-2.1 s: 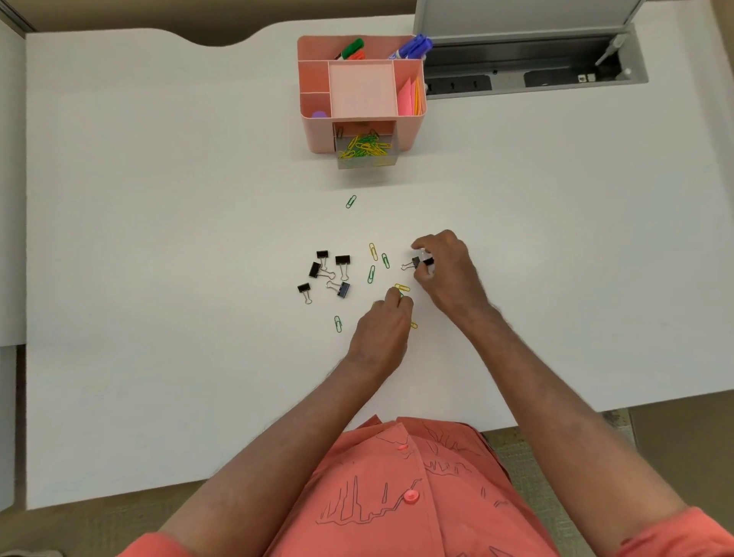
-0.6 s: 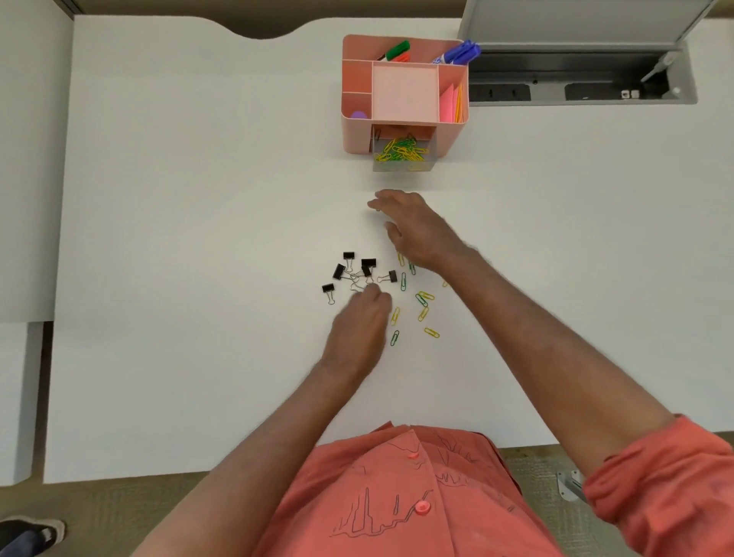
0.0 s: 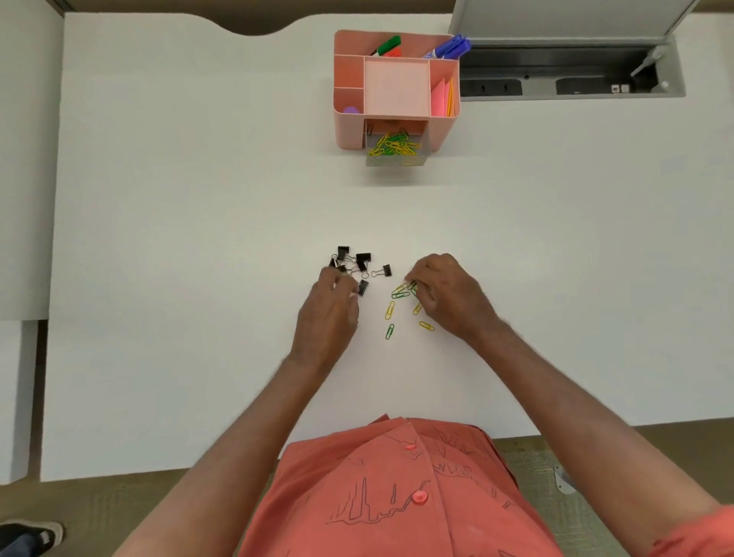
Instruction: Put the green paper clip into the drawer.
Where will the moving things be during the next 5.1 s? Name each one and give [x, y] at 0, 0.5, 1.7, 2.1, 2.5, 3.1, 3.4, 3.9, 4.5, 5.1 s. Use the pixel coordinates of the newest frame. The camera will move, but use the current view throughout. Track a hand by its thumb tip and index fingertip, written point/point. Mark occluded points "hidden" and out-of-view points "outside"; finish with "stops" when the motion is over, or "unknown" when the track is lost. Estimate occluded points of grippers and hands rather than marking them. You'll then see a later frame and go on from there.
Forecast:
green and yellow paper clips: [405, 293] [434, 312] [441, 301] [446, 297] [415, 301] [402, 309] [404, 308] [412, 304] [402, 307] [399, 307]
left hand: [346, 304]/[351, 295] [401, 333]/[411, 316] [397, 315]/[401, 295] [400, 294]/[402, 286] [400, 285]/[417, 288] [390, 287]/[405, 291] [391, 288]/[406, 290] [400, 286]/[414, 287] [389, 286]/[401, 288] [389, 285]/[399, 288]
right hand: [421, 285]/[410, 278] [442, 299]/[440, 287] [425, 305]/[421, 296] [434, 303]/[430, 294] [404, 304]/[402, 297] [433, 316]/[425, 288] [438, 307]/[428, 300] [413, 293]/[403, 289] [435, 325]/[421, 306] [435, 315]/[429, 307]

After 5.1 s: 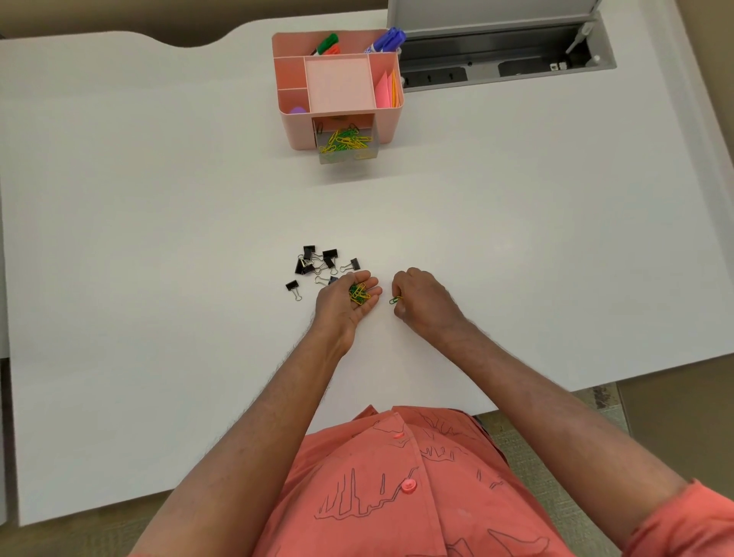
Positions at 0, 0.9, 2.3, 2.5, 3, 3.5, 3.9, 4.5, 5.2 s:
green and yellow paper clips: [358, 294] [363, 292] [358, 290] [359, 288] [346, 227] [337, 115] [342, 123] [350, 133] hidden
clear plastic drawer: [346, 144] [346, 144] [346, 144] [346, 144] [346, 144] [346, 144] [346, 144] [352, 139] [330, 123]
left hand: [357, 278]/[367, 280] [362, 278]/[372, 279] [359, 277]/[367, 277] [359, 272]/[368, 272] [342, 215]/[357, 211] [332, 125]/[346, 110] [340, 131]/[351, 126] [318, 106]/[309, 88] [289, 108]/[276, 91]
right hand: [406, 302]/[400, 295] [416, 306]/[413, 295] [401, 289]/[401, 279] [390, 279]/[392, 272] [361, 214]/[352, 210] [364, 143]/[360, 134] [368, 137]/[360, 134] [374, 146]/[387, 136] [353, 125]/[346, 120]

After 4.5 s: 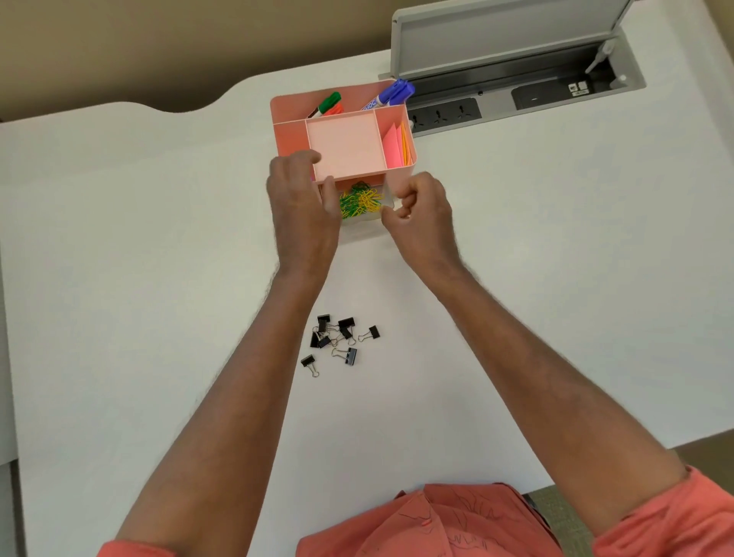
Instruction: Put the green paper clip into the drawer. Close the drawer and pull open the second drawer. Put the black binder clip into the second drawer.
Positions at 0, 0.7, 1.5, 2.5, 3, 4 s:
clear plastic drawer: [362, 206] [338, 189] [349, 185] stops
clear plastic drawer: hidden [335, 200] [350, 209] [353, 223] stops
left hand: [323, 179]/[313, 160] [292, 179]/[277, 161] [291, 176]/[275, 162] [318, 321]/[294, 294] [321, 356]/[319, 320] [320, 336]/[329, 325]
right hand: [388, 211]/[402, 201] [363, 191]/[355, 185] [368, 243]/[358, 206] [358, 364]/[362, 297] [346, 356]/[336, 318] [370, 306]/[368, 301]

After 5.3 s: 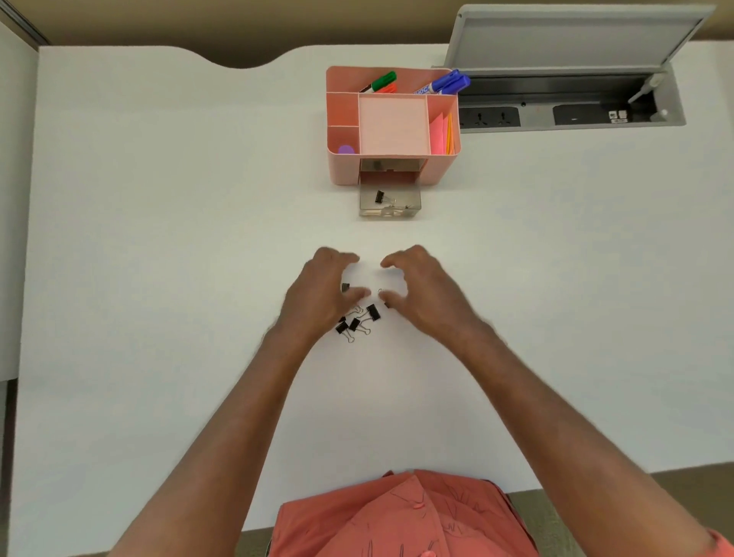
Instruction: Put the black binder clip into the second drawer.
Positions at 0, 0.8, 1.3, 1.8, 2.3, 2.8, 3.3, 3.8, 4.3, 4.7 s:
black binder clip: hidden [353, 305] [347, 294] [378, 187] [389, 198] [369, 205] stops
black binder clip: hidden [381, 310] [395, 292] [413, 191] [413, 198] [413, 204] stops
bunch of black binder clips: [359, 318] [362, 317] [368, 317] [368, 317] [368, 317] [368, 317] [370, 316] [375, 311] [381, 297] [393, 230]
left hand: [364, 290]/[355, 258] [347, 312]/[352, 302] [350, 299]/[356, 296] [377, 194]/[387, 188] [370, 193]/[388, 183] [354, 332]/[357, 289] [357, 320]/[360, 308] [369, 318]/[371, 306] [379, 304]/[379, 299] [389, 240]/[387, 232]
right hand: [382, 295]/[386, 264] [373, 319]/[375, 311] [387, 301]/[381, 300] [412, 195]/[400, 190] [419, 194]/[399, 188] [368, 338]/[382, 290] [366, 325]/[372, 307] [377, 319]/[378, 311] [381, 305]/[387, 299] [391, 239]/[397, 228]

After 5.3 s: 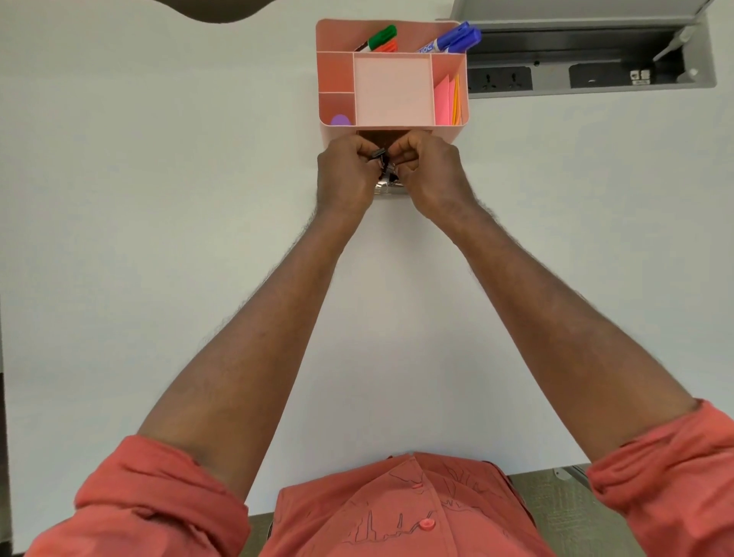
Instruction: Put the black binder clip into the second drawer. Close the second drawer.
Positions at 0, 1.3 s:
clear plastic drawer: [390, 184] [388, 154]
left hand: [371, 167]/[379, 159] [341, 120]/[320, 108]
right hand: [408, 169]/[394, 154] [428, 149]/[398, 161]

